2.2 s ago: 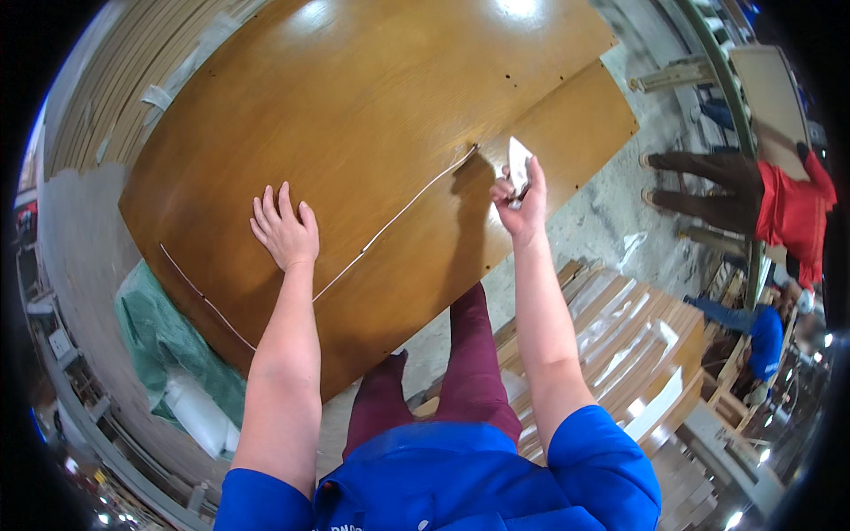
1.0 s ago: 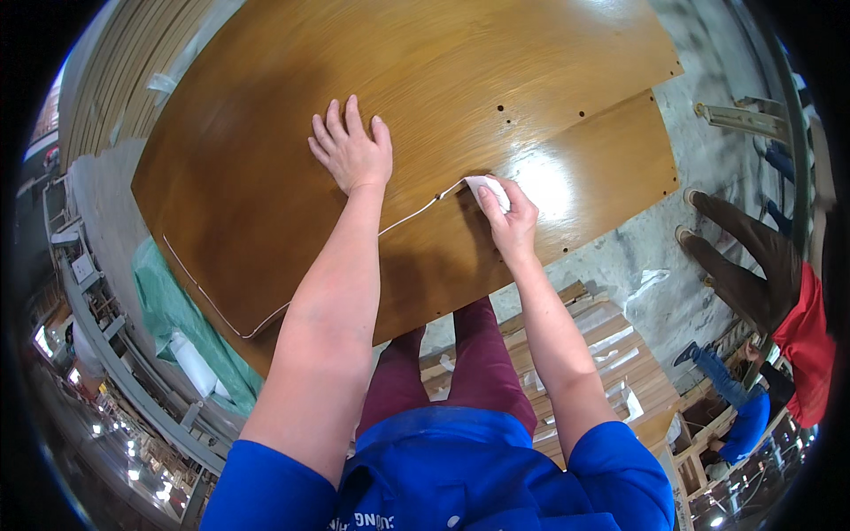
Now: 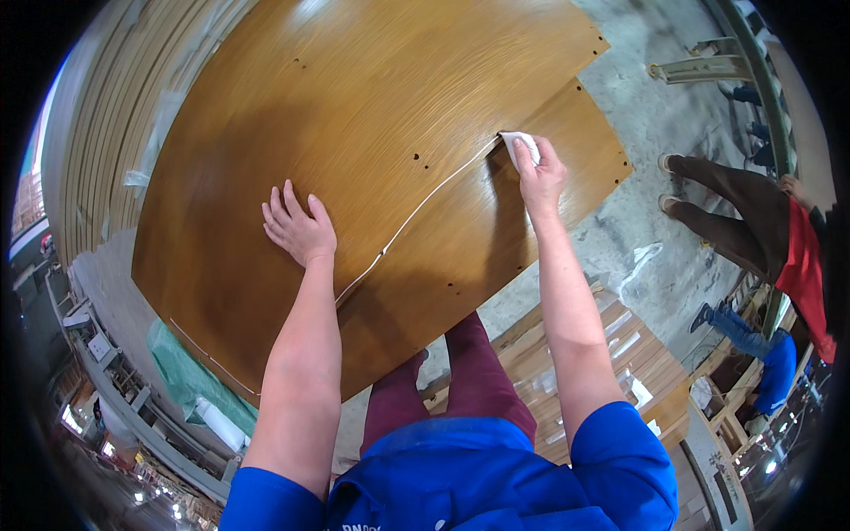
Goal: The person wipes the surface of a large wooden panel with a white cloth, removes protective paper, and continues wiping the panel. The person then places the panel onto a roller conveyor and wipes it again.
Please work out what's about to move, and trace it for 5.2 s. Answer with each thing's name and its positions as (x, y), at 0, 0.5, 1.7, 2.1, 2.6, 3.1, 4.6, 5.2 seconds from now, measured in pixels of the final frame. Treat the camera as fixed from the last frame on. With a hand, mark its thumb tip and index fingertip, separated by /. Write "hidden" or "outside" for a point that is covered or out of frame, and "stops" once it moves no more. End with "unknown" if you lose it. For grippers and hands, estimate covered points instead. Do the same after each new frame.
small white glue piping bag: (521, 146) (562, 104) (620, 57) outside outside outside outside (619, 41)
left hand: (311, 197)/(287, 182) (308, 200)/(285, 184) (305, 191)/(281, 183) (331, 126)/(301, 115) (340, 131)/(308, 121) unknown
right hand: (518, 141)/(523, 138) (562, 96)/(566, 96) (616, 47)/(620, 52) outside outside outside outside (610, 35)/(619, 37)

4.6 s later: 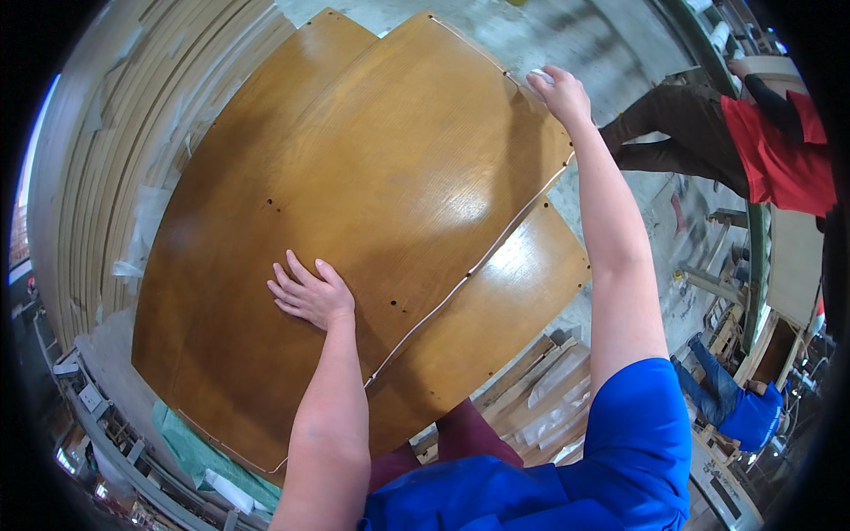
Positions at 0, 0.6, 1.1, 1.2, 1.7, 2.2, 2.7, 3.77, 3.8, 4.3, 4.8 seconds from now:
small white glue piping bag: (538, 80) (588, 138) (596, 144) (573, 162) (300, 187) (289, 189) (324, 220) (418, 295) (419, 296) (452, 330) (539, 456)
left hand: (316, 262)/(285, 254) (313, 259)/(283, 250) (312, 255)/(282, 248) (305, 271)/(276, 261) (279, 342)/(252, 341) (282, 342)/(254, 341) unknown
right hand: (529, 75)/(539, 70) (580, 135)/(589, 130) (609, 141)/(591, 141) (588, 153)/(560, 154) (290, 186)/(298, 177) (275, 189)/(291, 174) (313, 221)/(325, 207) (411, 297)/(418, 285) (412, 299)/(419, 287) (450, 330)/(453, 320) (548, 456)/(541, 446)

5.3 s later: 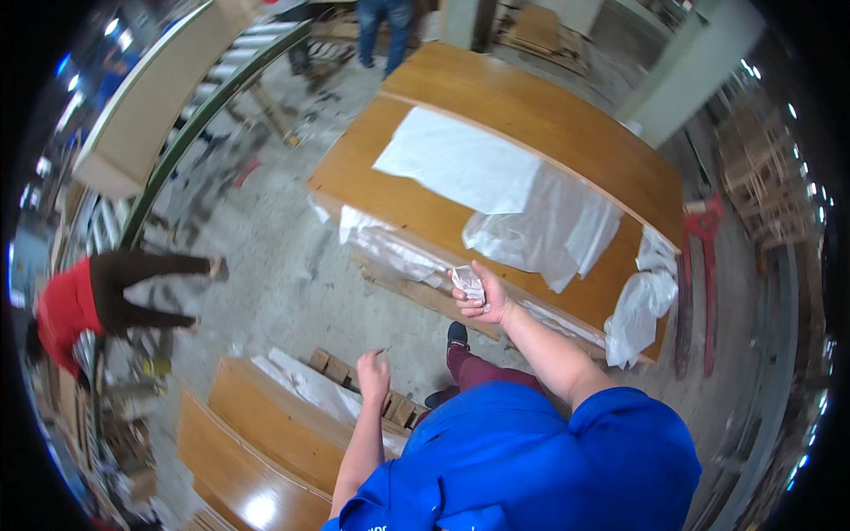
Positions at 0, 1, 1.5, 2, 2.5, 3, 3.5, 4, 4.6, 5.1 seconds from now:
small white glue piping bag: (467, 283) (515, 220) (516, 220) (514, 217) (523, 221) (533, 243) (571, 275) (536, 212) (444, 179) (430, 165)
long varnished wooden panel: (545, 126) (545, 126) (552, 139) (525, 135) (515, 160) (520, 156) (532, 149) (534, 150) (534, 158) (549, 143)
white protective wrapping sheets: (511, 199) (511, 199) (511, 199) (511, 199) (511, 199) (511, 199) (511, 199) (511, 199) (511, 199) (537, 240)
left hand: (382, 362)/(378, 351) (362, 110)/(363, 109) (401, 84)/(378, 85) (385, 132)/(369, 134) (411, 169)/(410, 176) (415, 169)/(422, 179) (414, 166)/(419, 175) (421, 177)/(408, 168) (444, 190)/(439, 182) (426, 172)/(428, 170)
right hand: (474, 261)/(451, 274) (536, 215)/(514, 208) (533, 218)/(510, 205) (532, 216)/(511, 206) (541, 219)/(522, 207) (557, 240)/(540, 229) (580, 270)/(577, 259) (546, 203)/(540, 196) (455, 178)/(457, 167) (560, 234)/(595, 251)

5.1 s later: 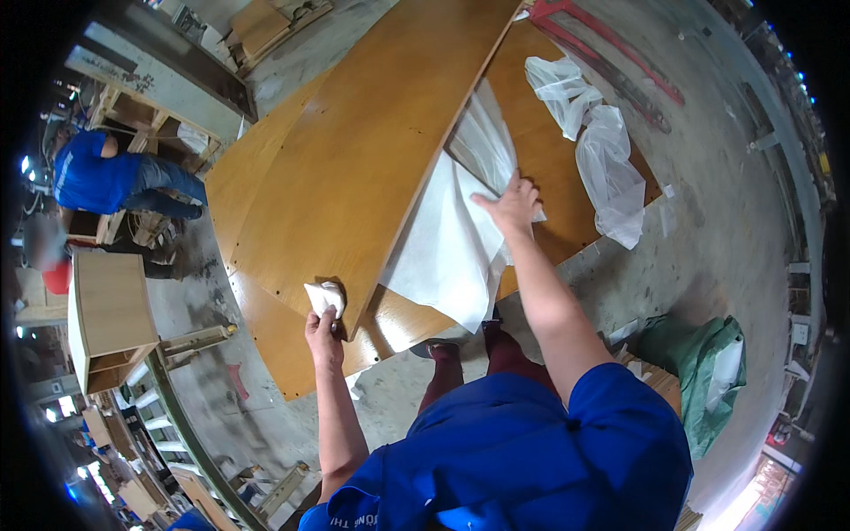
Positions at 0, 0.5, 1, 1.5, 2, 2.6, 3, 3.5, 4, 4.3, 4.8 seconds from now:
small white glue piping bag: (325, 299) (298, 301) (287, 303) (337, 314) (309, 327) (310, 319) (311, 321) (323, 311) (378, 328) (376, 326) (430, 331)
long varnished wooden panel: (372, 146) (354, 145) (357, 119) (386, 132) (372, 134) (376, 131) (371, 136) (392, 121) (406, 140) (402, 153) (416, 156)
white protective wrapping sheets: (465, 219) (540, 166) (569, 159) (697, 182) (565, 114) (614, 147) (557, 129) (611, 145) (646, 207) (652, 234) (664, 249)
left hand: (331, 309)/(329, 302) (300, 308)/(298, 301) (299, 311)/(300, 310) (341, 324)/(337, 316) (315, 341)/(313, 336) (316, 334)/(315, 328) (315, 338)/(315, 334) (326, 323)/(321, 314) (386, 339)/(381, 333) (383, 338)/(380, 333) (437, 342)/(433, 338)
right hand: (477, 198)/(520, 171) (632, 173)/(639, 181) (606, 179)/(617, 180) (667, 161)/(677, 143) (491, 87)/(494, 68) (582, 107)/(579, 79) (492, 84)/(494, 75) (601, 100)/(624, 85) (695, 224)/(710, 220) (663, 215)/(685, 205) (694, 247)/(702, 248)

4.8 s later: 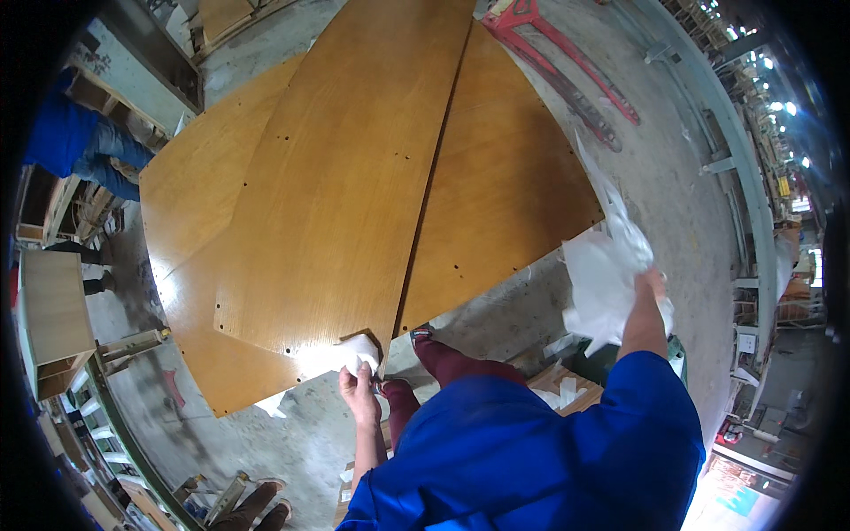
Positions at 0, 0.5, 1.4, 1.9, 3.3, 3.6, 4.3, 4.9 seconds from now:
small white glue piping bag: (356, 353) (383, 354) (298, 453) (340, 380) (434, 368) (443, 367) (403, 350) (535, 279)
long varnished wooden panel: (352, 166) (362, 195) (340, 190) (331, 180) (334, 187) stops
white protective wrapping sheets: (608, 272) (470, 365) (367, 414) (394, 424) (576, 188) (549, 182) (510, 168) (659, 398)
left hand: (363, 364)/(359, 360) (385, 364)/(380, 354) (274, 450)/(285, 453) (327, 358)/(342, 352) (403, 341)/(437, 348) (424, 335)/(453, 345) (378, 322)/(402, 332) (541, 241)/(547, 272)
right hand: (641, 273)/(649, 274) (418, 331)/(424, 339) (357, 337)/(354, 359) (379, 354)/(385, 366) (623, 152)/(596, 134) (571, 204)/(571, 198) (517, 177)/(529, 157) (662, 427)/(666, 434)

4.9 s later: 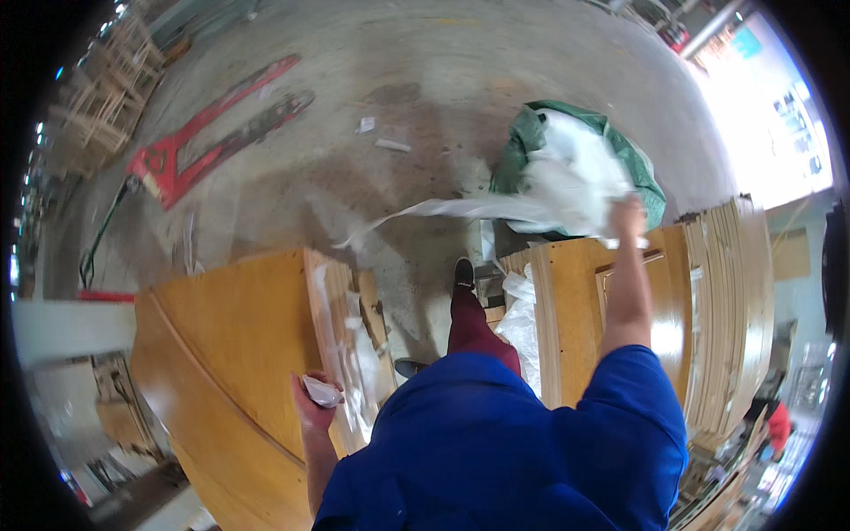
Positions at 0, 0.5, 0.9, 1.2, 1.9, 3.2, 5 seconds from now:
small white glue piping bag: (321, 390) (486, 224) (502, 207) (524, 198) (454, 194) (340, 367) (417, 476)
white protective wrapping sheets: (571, 186) (606, 162) (582, 174) (598, 204) (595, 148) hidden hidden
green woven sack: (571, 166) (571, 166) (573, 164) (566, 155) (479, 189) stops
left hand: (291, 374)/(319, 376) (505, 205)/(506, 218) (513, 195)/(510, 204) (538, 188)/(539, 199) (436, 162)/(453, 187) (279, 344)/(335, 351) (379, 488)/(393, 458)
right hand: (609, 199)/(624, 190) (580, 169)/(579, 155) (531, 204)/(527, 191) (532, 214)/(527, 207) (552, 144)/(548, 140) (297, 335)/(282, 335) (387, 286)/(382, 283)

